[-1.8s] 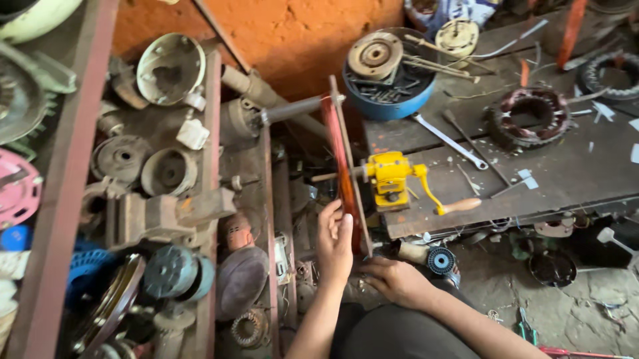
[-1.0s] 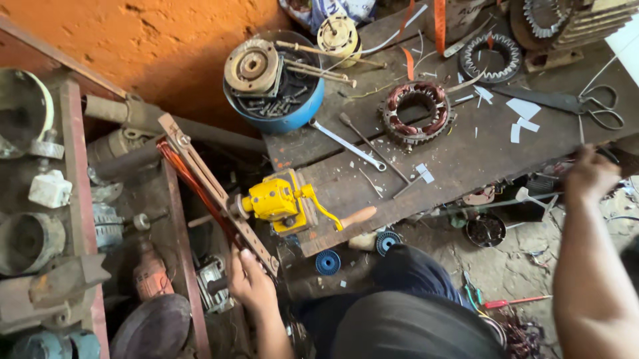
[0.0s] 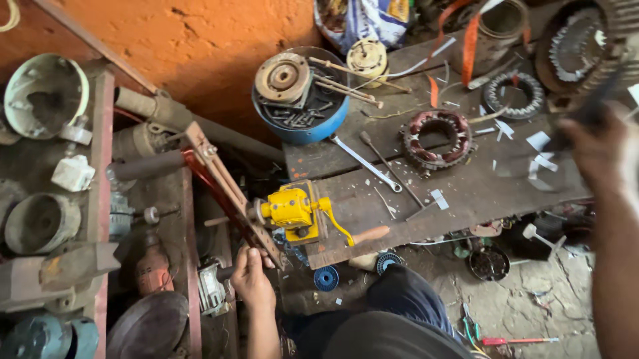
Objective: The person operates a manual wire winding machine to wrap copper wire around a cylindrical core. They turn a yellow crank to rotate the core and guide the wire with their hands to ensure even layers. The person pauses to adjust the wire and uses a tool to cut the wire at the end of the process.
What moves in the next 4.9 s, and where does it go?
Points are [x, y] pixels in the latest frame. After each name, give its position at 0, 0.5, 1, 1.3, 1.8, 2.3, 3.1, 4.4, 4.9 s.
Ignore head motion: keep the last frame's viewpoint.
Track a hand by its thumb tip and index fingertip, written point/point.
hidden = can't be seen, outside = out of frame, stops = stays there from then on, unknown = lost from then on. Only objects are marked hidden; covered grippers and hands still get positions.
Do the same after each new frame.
large black scissors: [584, 115] [492, 149] stops
white string: [631, 113] [604, 130] [501, 225] [381, 297] [307, 324] [311, 347] [319, 295] [281, 291] [225, 274]
winding frame with copper wire coil: [230, 196] [219, 200] [254, 193] [255, 192] [255, 192] [255, 192] [255, 192] [255, 192] [261, 199]
left hand: [254, 250]/[264, 252] [247, 253]/[252, 244] [271, 243]/[276, 240] [274, 288]/[262, 267] [304, 315]/[311, 315] [261, 333]/[263, 328] [230, 314]/[230, 311] [254, 252]/[242, 238] [250, 242]/[272, 232]
right hand: [560, 138]/[577, 129] [574, 141]/[594, 141] [434, 265]/[428, 261] [376, 301]/[352, 297] [339, 316]/[334, 296] [386, 287]/[393, 262] [477, 249]/[479, 224] [324, 272]/[327, 259] [274, 251]/[282, 242]

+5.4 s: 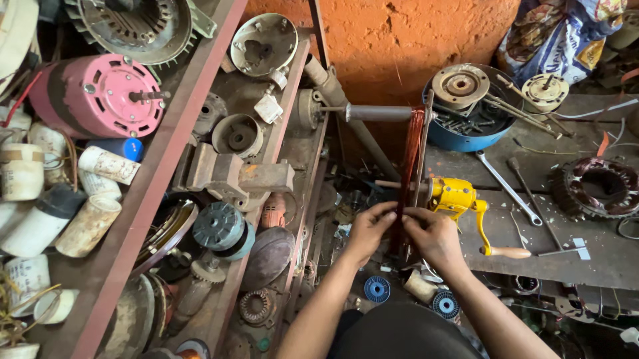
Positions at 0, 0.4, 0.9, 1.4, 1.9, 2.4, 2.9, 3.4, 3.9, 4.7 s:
white string: [405, 213] [400, 213] [406, 214] [403, 222] [394, 227] [397, 250] [385, 254] [410, 255] [450, 252] [413, 216]
left hand: [394, 216]/[398, 206] [387, 211]/[381, 208] [397, 229]/[397, 230] [405, 226]/[412, 223] [382, 221]/[387, 223] [384, 216]/[376, 205] [377, 199]/[367, 201] [411, 295]/[407, 282] [394, 217]/[391, 214] [369, 201]/[369, 198]
right hand: [407, 219]/[407, 212] [407, 230]/[411, 213] [407, 236]/[404, 222] [409, 238]/[412, 228] [405, 245]/[408, 240] [416, 216]/[422, 217] [412, 229]/[407, 223] [409, 259]/[393, 240] [423, 250]/[409, 229] [435, 236]/[441, 227]

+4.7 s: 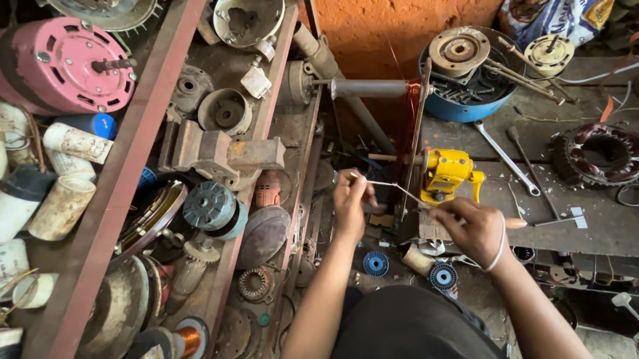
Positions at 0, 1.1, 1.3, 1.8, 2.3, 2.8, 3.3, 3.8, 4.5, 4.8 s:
large black scissors: [629, 194] [629, 194] [629, 194] [635, 200] [542, 220] [418, 246] [380, 217] [506, 236] [638, 86] [568, 119]
white string: [409, 194] [412, 256] [425, 247] [403, 248] [397, 230] [386, 213] [388, 187] [494, 289] [611, 195] [609, 187]
left hand: [365, 180]/[365, 178] [375, 196]/[367, 188] [375, 201]/[364, 189] [378, 195]/[373, 190] [362, 189]/[369, 188] [366, 189]/[371, 190] [366, 194]/[372, 192] [477, 286]/[480, 275] [377, 202]/[372, 196] [397, 216]/[403, 210]
right hand: [432, 214]/[437, 204] [500, 283]/[481, 268] [609, 255]/[610, 237] [606, 217]/[615, 208] [602, 259]/[627, 241] [440, 280]/[419, 268] [394, 247]/[387, 228] [469, 282]/[473, 249] [611, 120]/[626, 106] [539, 141]/[569, 127]

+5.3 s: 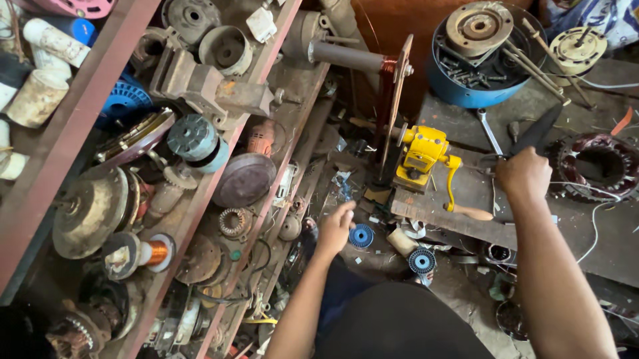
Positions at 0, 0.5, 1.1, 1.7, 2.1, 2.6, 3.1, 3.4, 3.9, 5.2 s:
large black scissors: [527, 142] [452, 163] stops
white string: [596, 214] [543, 189] stops
winding frame with copper wire coil: [391, 110] [403, 133] [392, 125] [398, 135] [403, 129] [401, 126] [395, 143] [401, 152] [402, 160] [404, 134]
yellow crank with wooden handle: [450, 201] [450, 201] [450, 201] [450, 201] [450, 201] [453, 179] [463, 178] [473, 182] [501, 175] [480, 186]
left hand: [347, 210]/[352, 205] [372, 172]/[376, 160] [366, 188]/[356, 182] [362, 184]/[353, 174] [350, 218]/[361, 216] [326, 223]/[331, 223] [337, 253]/[343, 254] [336, 248]/[343, 249] [342, 248]/[347, 249] [328, 277]/[333, 284]
right hand: [503, 164]/[523, 164] [377, 197]/[415, 182] [359, 195]/[383, 182] [362, 219]/[371, 206] [371, 240]/[374, 226] [447, 195]/[455, 166] [458, 195]/[463, 164] [471, 197]/[468, 173] [497, 161]/[512, 162] [484, 181]/[488, 200]

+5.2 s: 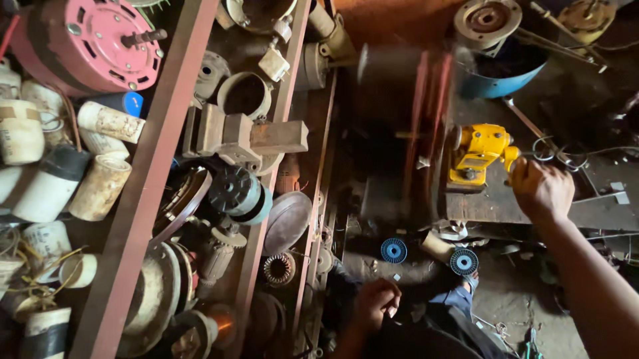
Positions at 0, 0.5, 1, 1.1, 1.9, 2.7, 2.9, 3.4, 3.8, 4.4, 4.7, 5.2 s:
winding frame with copper wire coil: [424, 135] [426, 141] [415, 147] [418, 155] [415, 155] [426, 135] [425, 133] [423, 133] [419, 151] [419, 138] [417, 143] [418, 145]
yellow crank with wooden handle: [516, 168] [547, 179] [521, 140] [517, 154] [543, 144] [540, 186] [547, 143] [507, 175] [545, 169] [504, 177] [536, 187] [512, 151]
left hand: [388, 291]/[395, 298] [384, 282]/[390, 283] [388, 289]/[392, 290] [387, 289]/[393, 292] [386, 287]/[391, 288] [385, 287]/[392, 289] stops
right hand: [519, 162]/[526, 179] [587, 155]/[578, 175] [534, 119]/[537, 128] [519, 132]/[525, 138] [582, 111]/[575, 133] [574, 165]/[568, 188] [594, 113]/[585, 135] [516, 170]/[521, 180] [590, 152]/[583, 172] [513, 179]/[519, 179] [567, 173]/[566, 193] [520, 128]/[528, 138]

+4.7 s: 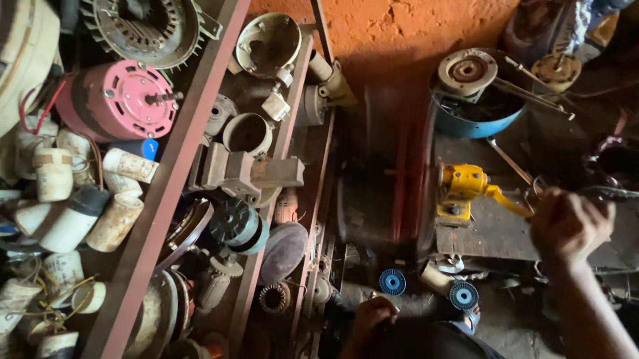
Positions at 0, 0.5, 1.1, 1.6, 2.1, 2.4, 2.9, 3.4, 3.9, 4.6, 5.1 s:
winding frame with copper wire coil: [411, 170] [414, 171] [412, 184] [409, 172] [414, 163] [416, 178] [412, 174] [421, 182] [411, 175] [415, 175] [421, 164]
yellow crank with wooden handle: [524, 212] [502, 178] [529, 195] [500, 180] [527, 192] [506, 170] [506, 215] [514, 171] [507, 217] [504, 189] [532, 191]
right hand: [552, 198]/[553, 218] [509, 156]/[517, 165] [570, 173]/[561, 182] [498, 175]/[501, 178] [562, 169]/[559, 174] [522, 146]/[528, 155] [521, 206]/[521, 209] [537, 141]/[538, 156] [526, 210]/[525, 210] [509, 184]/[510, 186] [569, 166]/[561, 174]

